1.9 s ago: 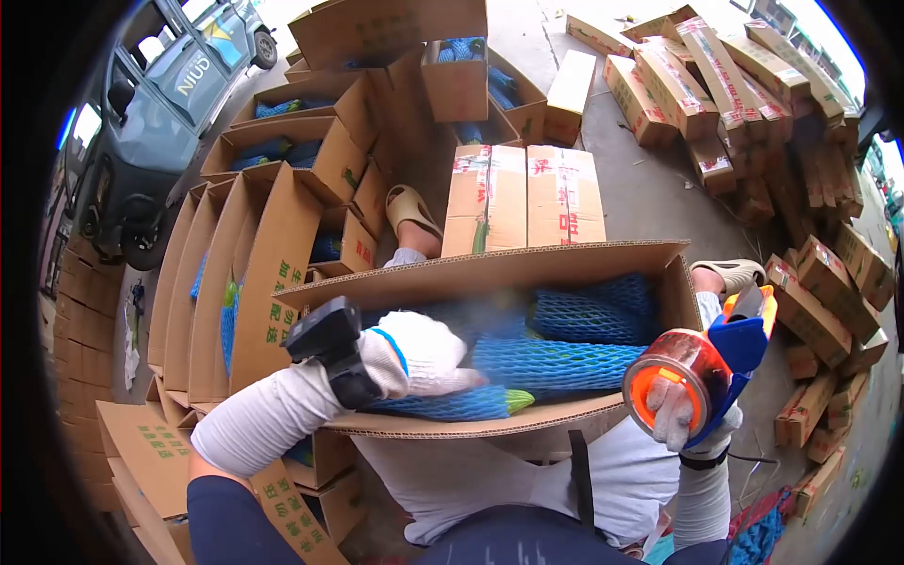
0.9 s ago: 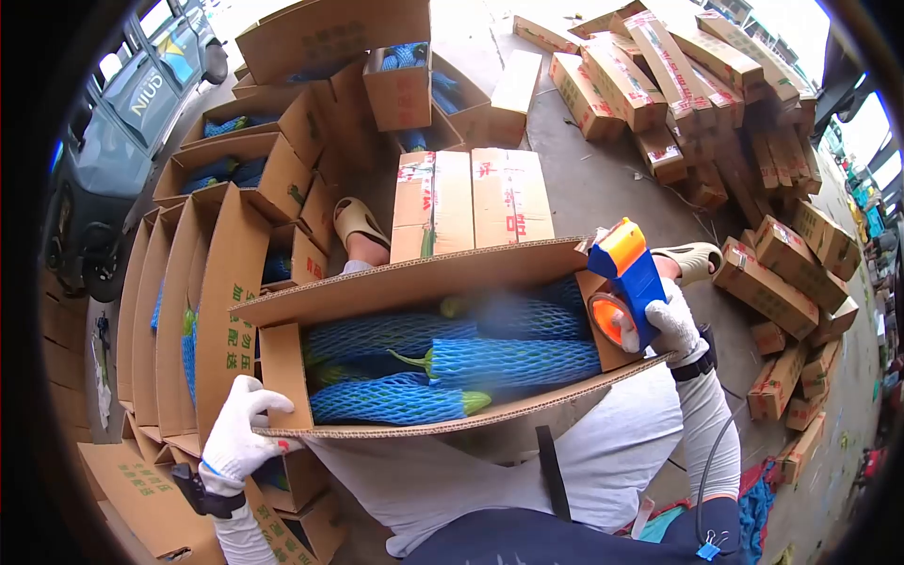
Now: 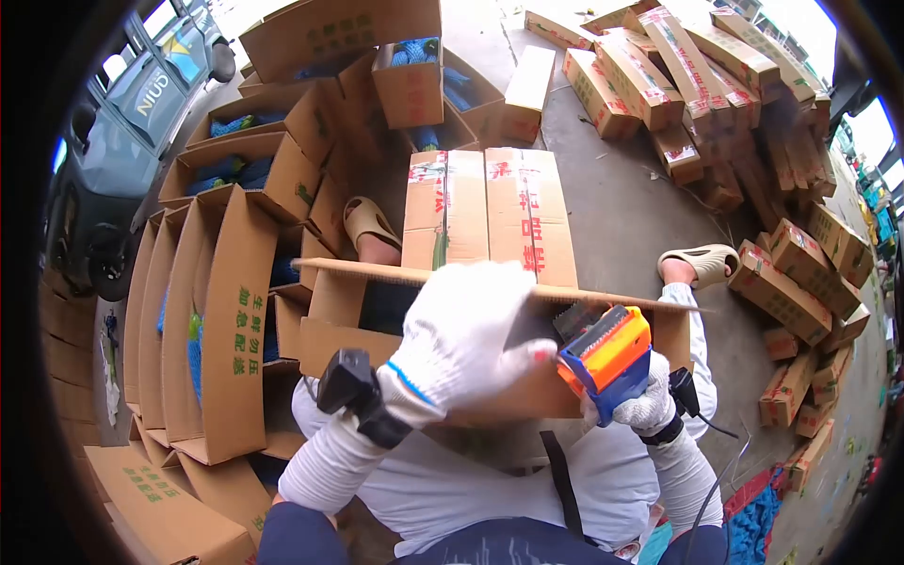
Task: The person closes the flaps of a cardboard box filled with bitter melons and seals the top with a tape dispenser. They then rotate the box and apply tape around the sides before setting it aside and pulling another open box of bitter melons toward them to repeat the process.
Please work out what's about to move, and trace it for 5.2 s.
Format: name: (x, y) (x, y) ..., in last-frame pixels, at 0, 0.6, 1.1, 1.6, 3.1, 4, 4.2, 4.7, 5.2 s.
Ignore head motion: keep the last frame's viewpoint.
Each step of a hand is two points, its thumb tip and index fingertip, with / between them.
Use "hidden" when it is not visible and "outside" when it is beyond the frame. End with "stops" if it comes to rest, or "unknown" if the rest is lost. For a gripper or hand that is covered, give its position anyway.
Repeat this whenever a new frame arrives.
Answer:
blue and orange tape dispenser: (607, 360) (549, 315) (545, 328) (586, 345) (515, 342) (739, 367) (690, 367) (689, 373) (700, 472)
long cardboard box of bitter melons: (487, 346) (451, 351) (427, 353) (446, 347) (446, 341) (556, 358) (546, 362) (599, 337) (634, 355)
left hand: (537, 357)/(527, 277) (469, 346)/(461, 304) (454, 295)/(479, 276) (452, 347)/(503, 325) (339, 310)/(346, 290) (445, 316)/(451, 263) (437, 318)/(446, 263) (619, 350)/(623, 299) (711, 415)/(713, 423)
right hand: (606, 414)/(591, 370) (587, 328)/(563, 328) (576, 352)/(563, 342) (612, 370)/(601, 357) (492, 340)/(549, 335) (737, 370)/(746, 362) (694, 374)/(697, 368) (658, 367)/(671, 371) (701, 492)/(690, 473)

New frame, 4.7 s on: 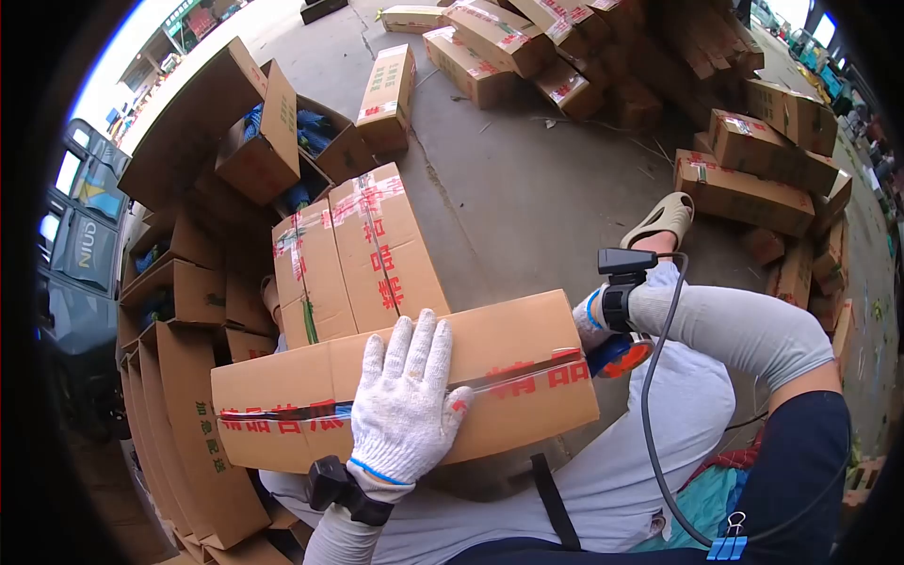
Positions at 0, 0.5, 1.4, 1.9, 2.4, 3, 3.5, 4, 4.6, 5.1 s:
blue and orange tape dispenser: (619, 355) (640, 493) (551, 475) (501, 281) (559, 357) (479, 254) (581, 260) (601, 461) (585, 431) (565, 442)
long cardboard box of bitter melons: (410, 388) (433, 412) (417, 386) (416, 392) (390, 401) (359, 374) (395, 404) (411, 380) stops
left hand: (453, 390)/(434, 331) (594, 457)/(635, 439) (500, 280)/(474, 268) (468, 238)/(469, 235) (511, 288)/(514, 289) (289, 474)/(284, 437) (593, 451)/(595, 431) (550, 436)/(592, 417) (499, 203)/(498, 209) (500, 362)/(502, 285)
right hand: (569, 363)/(598, 356) (638, 523)/(631, 492) (542, 505)/(541, 479) (494, 260)/(481, 254) (552, 346)/(545, 314) (449, 303)/(469, 295) (540, 332)/(546, 314) (575, 514)/(574, 472) (579, 477)/(568, 476) (562, 482)/(551, 462)

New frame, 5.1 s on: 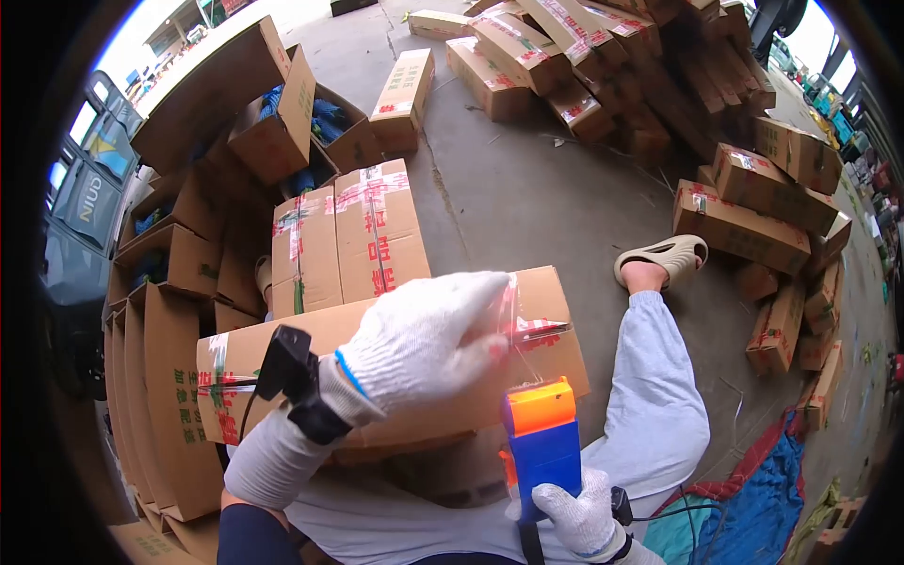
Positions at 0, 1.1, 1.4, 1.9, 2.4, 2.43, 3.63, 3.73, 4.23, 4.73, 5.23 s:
blue and orange tape dispenser: (541, 445) (502, 247) (495, 216) (491, 198) (470, 121) (466, 120) (607, 276) (692, 205) (526, 270) (382, 315) (418, 338)
long cardboard box of bitter melons: (393, 364) (420, 357) (406, 340) (406, 368) (403, 372) (404, 371) (464, 243) (603, 133) (651, 124) (691, 118) (725, 115)
long cardboard box of bitter melons: hidden hidden hidden hidden hidden hidden hidden hidden hidden outside (153, 508)
left hand: (483, 355)/(493, 279) (427, 283)/(417, 299) (424, 257)/(423, 236) (485, 227)/(494, 207) (472, 182)/(462, 147) (469, 175)/(462, 141) (230, 348)/(261, 336) (327, 218)/(407, 161) (162, 477)/(144, 458) unknown
right hand: (534, 485)/(524, 466) (513, 313)/(508, 296) (483, 215)/(475, 199) (486, 184)/(474, 171) (458, 112)/(438, 98) (454, 103)/(435, 89) (469, 350)/(475, 326) (486, 347)/(488, 323) (500, 315)/(498, 292) (385, 355)/(396, 339) (411, 382)/(436, 369)

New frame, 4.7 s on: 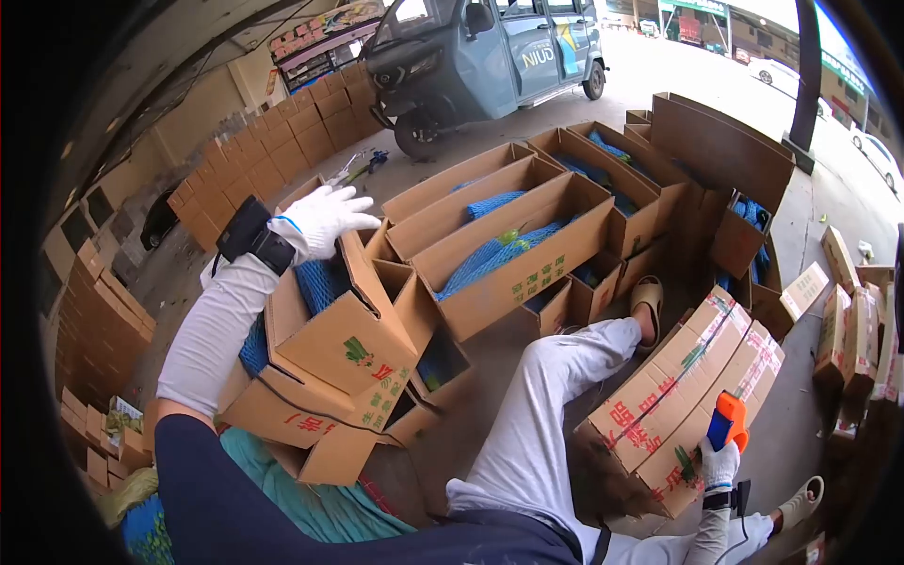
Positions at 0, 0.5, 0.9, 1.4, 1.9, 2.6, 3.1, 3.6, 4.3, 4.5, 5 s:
blue and orange tape dispenser: (727, 422) (724, 452) (782, 479) (803, 512) (806, 514) (798, 514) (823, 488) (802, 445) (807, 435) (838, 445) (759, 421)
long cardboard box of bitter melons: (339, 311) (463, 275) (707, 380) (736, 396) (731, 394) (734, 397) (738, 393) (728, 375) (723, 380) (721, 388) (720, 389)
bitter melon in blue foam net: hidden hidden hidden (707, 363) (705, 357) (717, 351) (715, 353) (740, 341) (740, 341) (740, 341) hidden
left hand: (336, 233)/(375, 218) (472, 185)/(454, 182) (811, 382)/(805, 381) (709, 317)/(718, 305) (676, 332)/(690, 328) (763, 448)/(775, 432) (757, 434)/(775, 427) (655, 274)/(646, 263) (667, 341)/(646, 326) (691, 352)/(702, 333) (725, 398)/(742, 371)
right hand: (705, 439)/(712, 438) (701, 464)/(706, 472) (772, 466)/(764, 463) (799, 507)/(798, 505) (794, 511)/(796, 507) (786, 505)/(791, 502) (827, 515)/(808, 507) (809, 459)/(792, 454) (815, 443)/(799, 447) (837, 464)/(822, 452) (748, 444)/(741, 442)

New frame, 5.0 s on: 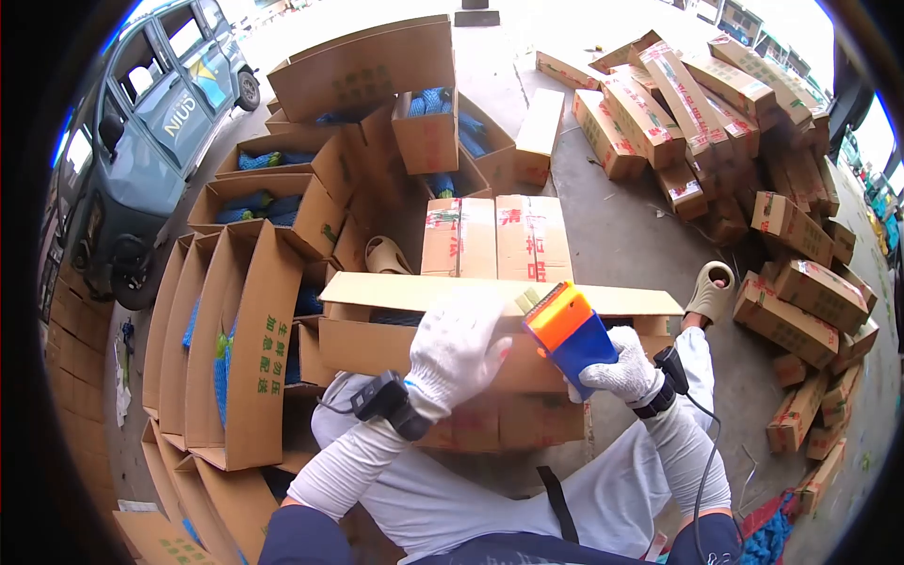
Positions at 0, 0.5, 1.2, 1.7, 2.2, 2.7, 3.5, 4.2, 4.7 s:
blue and orange tape dispenser: (571, 336) (529, 287) (507, 300) (509, 316) (473, 317) (473, 323) (602, 304) (682, 356) (664, 339)
long cardboard box of bitter melons: (494, 332) (454, 324) (425, 347) (423, 343) (404, 340) (437, 334) (508, 317) (540, 353) (504, 381)
left hand: (505, 343)/(500, 302) (499, 337)/(489, 314) (436, 263)/(457, 264) (270, 281)/(286, 281) (271, 282)/(285, 281) (366, 327)/(371, 316) (429, 301)/(423, 266) (434, 298)/(415, 267) (415, 296)/(394, 268)
right hand: (576, 375)/(569, 369) (558, 287)/(553, 306) (528, 310)/(538, 321) (514, 323)/(543, 327) (469, 320)/(509, 323) (467, 327)/(506, 327) (593, 307)/(630, 307) (690, 358)/(681, 353) (662, 332)/(675, 343)

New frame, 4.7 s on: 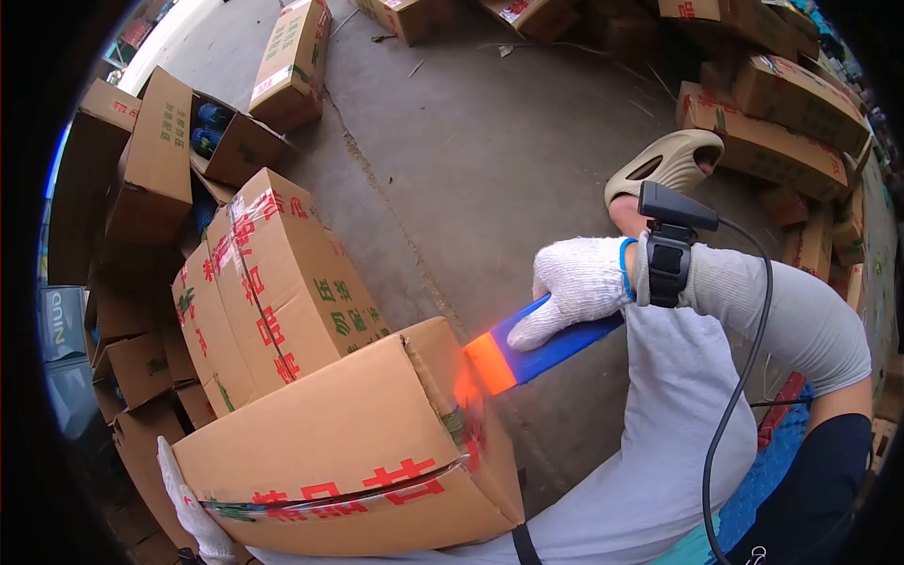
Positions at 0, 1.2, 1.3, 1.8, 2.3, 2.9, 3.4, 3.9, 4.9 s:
blue and orange tape dispenser: (534, 346) outside outside outside outside (294, 482) (268, 103) (551, 543) outside
long cardboard box of bitter melons: (346, 459) outside outside (297, 445) (263, 536) (284, 515) (261, 458) (235, 528) outside
right hand: (518, 348)/(570, 327) outside outside outside unknown

